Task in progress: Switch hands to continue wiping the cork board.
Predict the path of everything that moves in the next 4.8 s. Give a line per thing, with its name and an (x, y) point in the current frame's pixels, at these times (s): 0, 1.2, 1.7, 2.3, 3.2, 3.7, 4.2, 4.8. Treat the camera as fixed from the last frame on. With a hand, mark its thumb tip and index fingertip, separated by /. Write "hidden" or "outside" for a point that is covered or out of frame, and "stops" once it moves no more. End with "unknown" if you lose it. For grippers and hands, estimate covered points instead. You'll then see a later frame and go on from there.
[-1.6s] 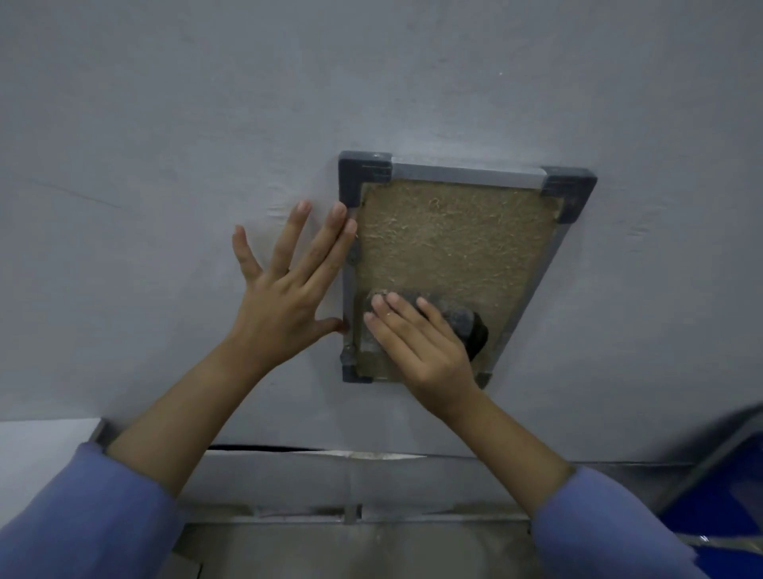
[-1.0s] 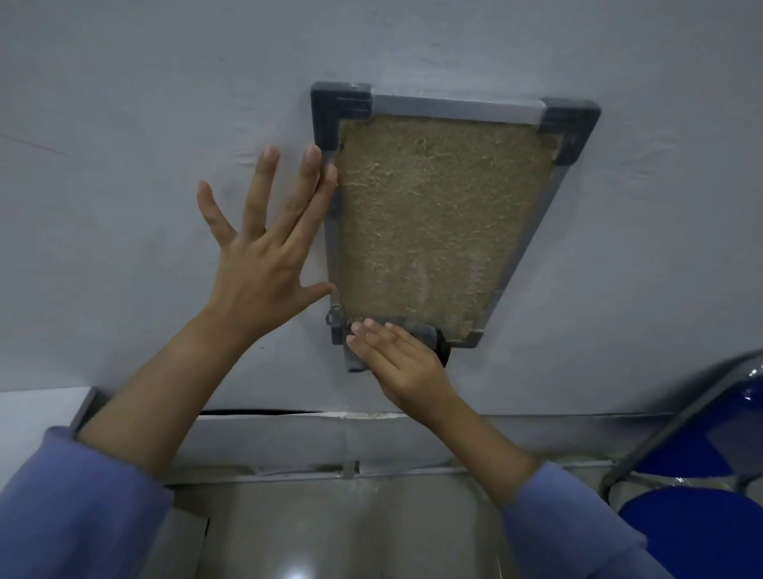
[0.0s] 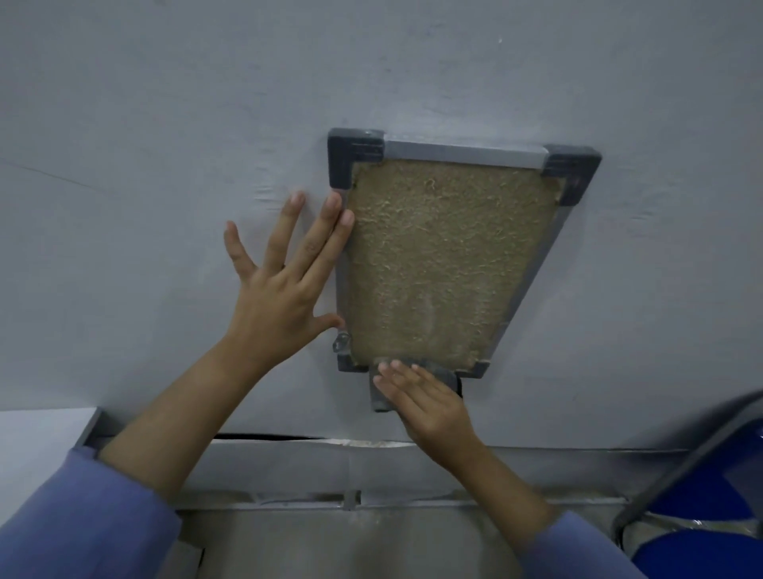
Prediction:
gray and purple rag: (417, 380) (496, 371) (506, 345) (459, 429) (339, 389) (525, 300) (459, 244) (534, 206)
left hand: (342, 318)/(342, 208) (339, 305)/(345, 186) (336, 330)/(348, 218) (333, 333)/(346, 222) (342, 313)/(338, 222) (351, 264)/(338, 162) (344, 261)/(343, 149) (340, 280)/(336, 138)
right hand: (400, 381)/(380, 371) (521, 349)/(501, 320) (481, 349)/(463, 331) (476, 404)/(475, 374) (343, 403)/(344, 370) (564, 279)/(589, 242) (434, 245)/(443, 219) (505, 197)/(524, 166)

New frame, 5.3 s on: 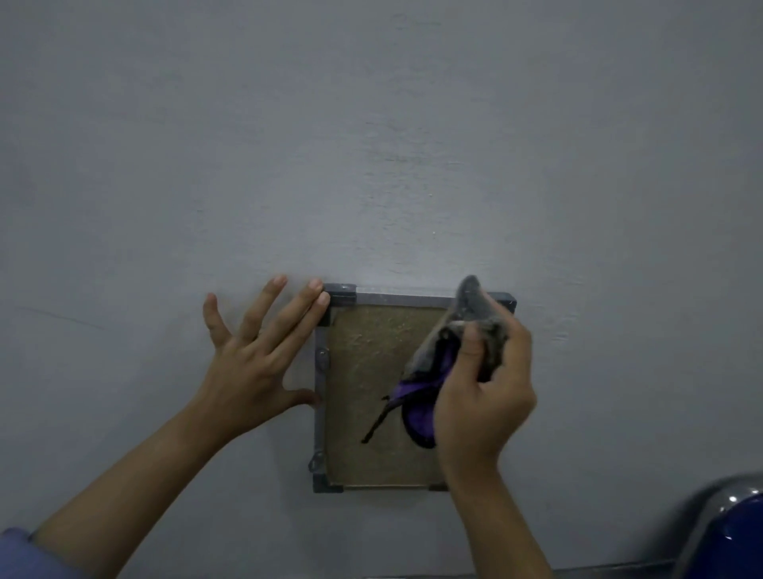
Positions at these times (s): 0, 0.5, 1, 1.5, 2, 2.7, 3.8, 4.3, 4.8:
gray and purple rag: (444, 358) (403, 341) (373, 460) (350, 439) (351, 567) (380, 360) (421, 388) (430, 395) (422, 369)
left hand: (313, 405)/(320, 288) (280, 337)/(320, 286) (309, 367)/(314, 289) (313, 365)/(312, 287) (316, 398)/(313, 290) (316, 397)/(315, 289) (318, 391)/(316, 289) (314, 397)/(316, 291) (318, 398)/(315, 292)
right hand: (473, 322)/(484, 297) (366, 334)/(361, 309) (325, 475)/(313, 473) (343, 430)/(327, 411) (357, 512)/(336, 480) (357, 362)/(341, 338) (376, 383)/(371, 362) (391, 384)/(388, 364) (381, 356)/(384, 330)

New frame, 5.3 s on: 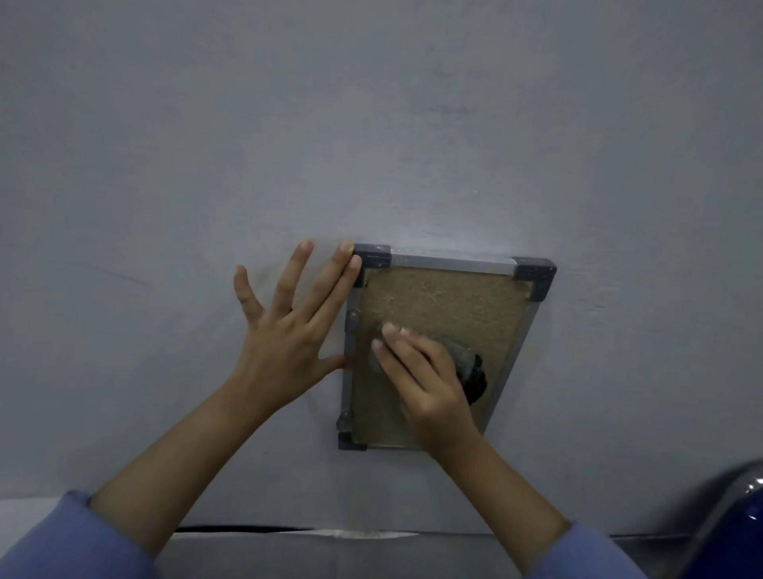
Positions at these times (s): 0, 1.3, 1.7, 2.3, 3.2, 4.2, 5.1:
gray and purple rag: (441, 361) (435, 447) (429, 414) (480, 385) (488, 415) (476, 460) (373, 467)
left hand: (347, 354)/(346, 252) (337, 404)/(346, 322) (339, 402)/(347, 321) (342, 406)/(349, 322) (340, 380)/(357, 268) (346, 388)/(354, 282) (348, 405)/(351, 300)
right hand: (391, 356)/(387, 337) (389, 450)/(374, 441) (385, 410)/(369, 397) (438, 383)/(432, 362) (470, 412)/(454, 392) (477, 460)/(473, 434) (359, 467)/(403, 443)

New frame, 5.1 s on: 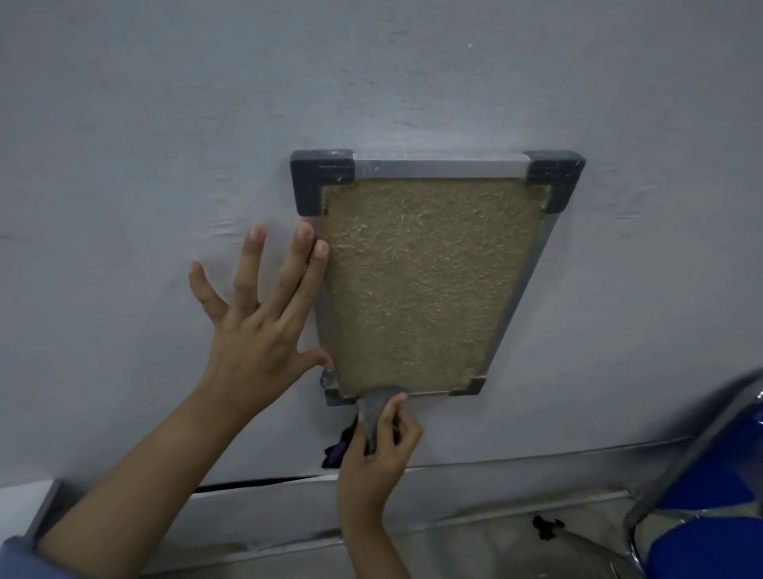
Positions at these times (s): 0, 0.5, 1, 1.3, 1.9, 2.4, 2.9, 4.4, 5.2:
gray and purple rag: (367, 420) (363, 423) (535, 345) (548, 312) (527, 210) (530, 295) (417, 272) (477, 328) (457, 461)
left hand: (329, 361)/(312, 235) (326, 361)/(314, 237) (316, 364)/(313, 243) (315, 364)/(313, 242) (319, 361)/(314, 241) (323, 335)/(300, 227) (322, 323)/(294, 180) (328, 330)/(290, 206) (342, 376)/(316, 271)
right hand: (352, 421)/(399, 392) (350, 414)/(396, 387) (529, 322)/(567, 281) (531, 315)/(514, 285) (530, 222)/(543, 170) (540, 280)/(564, 239) (419, 255)/(396, 219) (471, 315)/(440, 296) (446, 444)/(430, 412)

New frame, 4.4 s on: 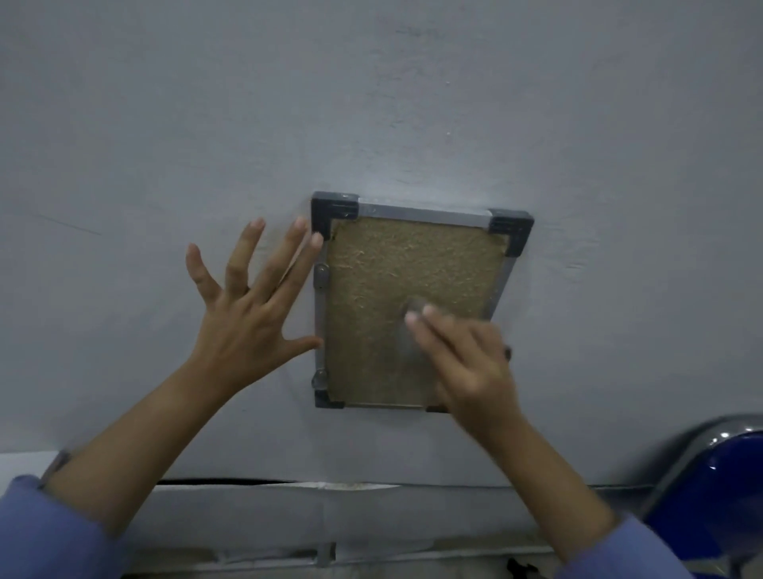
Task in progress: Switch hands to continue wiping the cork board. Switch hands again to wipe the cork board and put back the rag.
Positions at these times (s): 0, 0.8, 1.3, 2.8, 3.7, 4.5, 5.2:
gray and purple rag: (444, 340) (424, 466) (426, 487) (390, 500) (298, 367) (353, 296) (351, 266)
left hand: (324, 333)/(306, 230) (331, 376)/(320, 283) (416, 476)/(399, 426) (405, 468)/(406, 463) (296, 339)/(289, 356) (368, 280)/(367, 247) (366, 266)/(377, 241)
right hand: (439, 329)/(417, 312) (417, 450)/(405, 420) (450, 428)/(423, 424) (381, 509)/(393, 457) (463, 353)/(457, 352) (482, 264)/(504, 224) (486, 264)/(495, 225)

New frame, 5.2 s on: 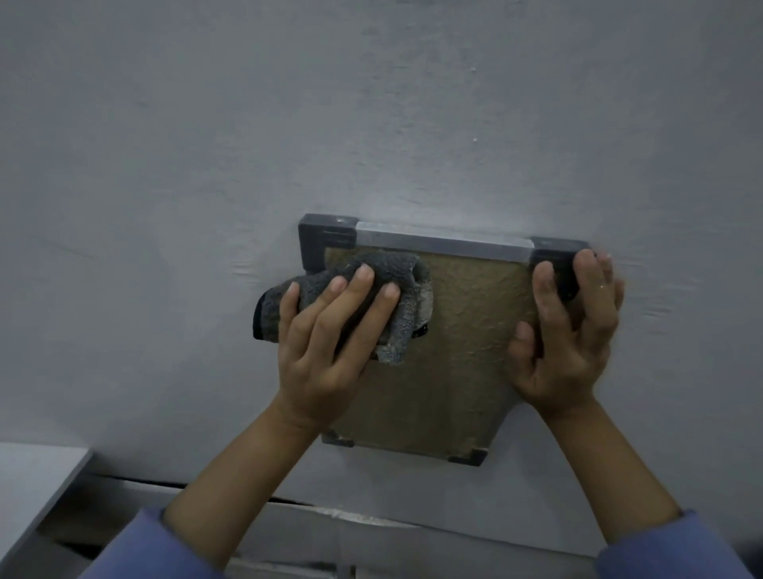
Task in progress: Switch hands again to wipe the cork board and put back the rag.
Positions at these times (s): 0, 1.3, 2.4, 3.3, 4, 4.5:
gray and purple rag: (352, 304) (371, 308) (355, 385) (450, 330) (422, 475) (427, 319)
left hand: (373, 302)/(383, 277) (445, 350)/(401, 262) (366, 368)/(359, 336) (484, 338)/(522, 326) (411, 452)/(440, 444) (491, 382)/(470, 293)
right hand: (529, 311)/(546, 261) (533, 313)/(543, 260) (533, 315)/(551, 258) (561, 285)/(585, 221) stops

